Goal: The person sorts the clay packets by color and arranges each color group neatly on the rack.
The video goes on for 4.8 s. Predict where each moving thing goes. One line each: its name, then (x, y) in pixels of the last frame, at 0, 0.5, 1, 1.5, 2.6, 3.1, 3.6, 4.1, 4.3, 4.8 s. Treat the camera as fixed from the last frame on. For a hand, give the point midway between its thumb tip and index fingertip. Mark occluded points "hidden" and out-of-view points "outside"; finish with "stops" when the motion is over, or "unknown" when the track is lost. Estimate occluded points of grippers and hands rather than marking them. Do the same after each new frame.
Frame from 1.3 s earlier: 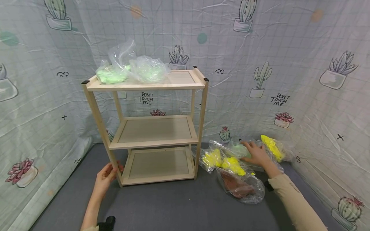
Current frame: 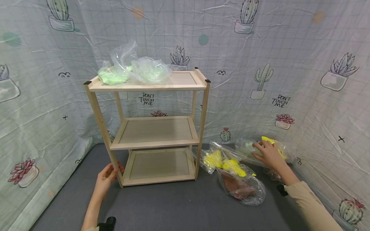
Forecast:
bag of light green clay: (250, 149) (251, 144) (251, 139) (249, 125) (232, 68) (204, 64) (195, 67) (199, 70) (201, 72) (198, 70)
right hand: (252, 151) (255, 146) (257, 140) (258, 126) (249, 66) (219, 58) (206, 53) (202, 69) (203, 76) (201, 79)

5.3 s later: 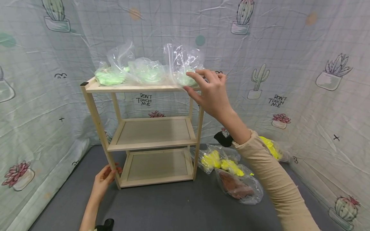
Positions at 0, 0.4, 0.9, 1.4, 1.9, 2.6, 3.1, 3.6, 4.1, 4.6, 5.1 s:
right hand: (184, 81) (184, 80) (184, 81) (187, 82) (204, 97) (222, 149) (232, 176) (237, 191) (236, 193) (232, 191) (227, 194)

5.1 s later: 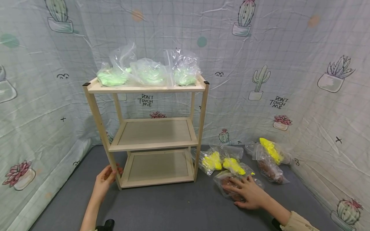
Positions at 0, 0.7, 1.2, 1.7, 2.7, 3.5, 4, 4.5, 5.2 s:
bag of brown clay: (234, 187) (233, 190) (231, 189) (228, 188) (208, 178) (182, 156) (164, 136) stops
right hand: (228, 195) (227, 199) (228, 196) (225, 196) (210, 191) (178, 168) (158, 147) (152, 141) (157, 146)

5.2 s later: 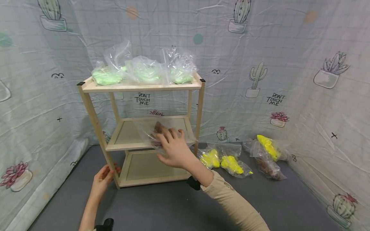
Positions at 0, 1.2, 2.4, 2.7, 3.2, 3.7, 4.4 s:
bag of brown clay: (160, 134) (152, 135) (130, 134) stops
right hand: (155, 145) (150, 151) (128, 153) (135, 155) (149, 161) (178, 168) (248, 167)

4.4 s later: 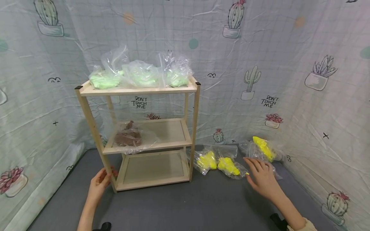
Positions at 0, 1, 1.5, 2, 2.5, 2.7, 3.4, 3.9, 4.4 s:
bag of brown clay: (261, 166) (261, 165) (261, 166) (260, 167) (258, 167) (257, 166) (248, 161) (236, 159) (228, 159)
right hand: (244, 167) (262, 167) (260, 170) (260, 171) (259, 170) (261, 170) (253, 168) (242, 168) (238, 169)

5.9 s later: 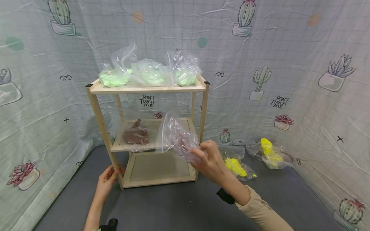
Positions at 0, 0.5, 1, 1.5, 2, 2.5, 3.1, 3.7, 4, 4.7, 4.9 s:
bag of brown clay: (182, 141) (170, 131) (165, 127) (164, 130) (163, 132) (163, 132) (163, 130) (160, 128) (160, 129) (162, 131) (162, 131)
right hand: (190, 155) (176, 139) (166, 130) (163, 130) (162, 136) (164, 141) (158, 139) (154, 140) (156, 140) (174, 156) (186, 162)

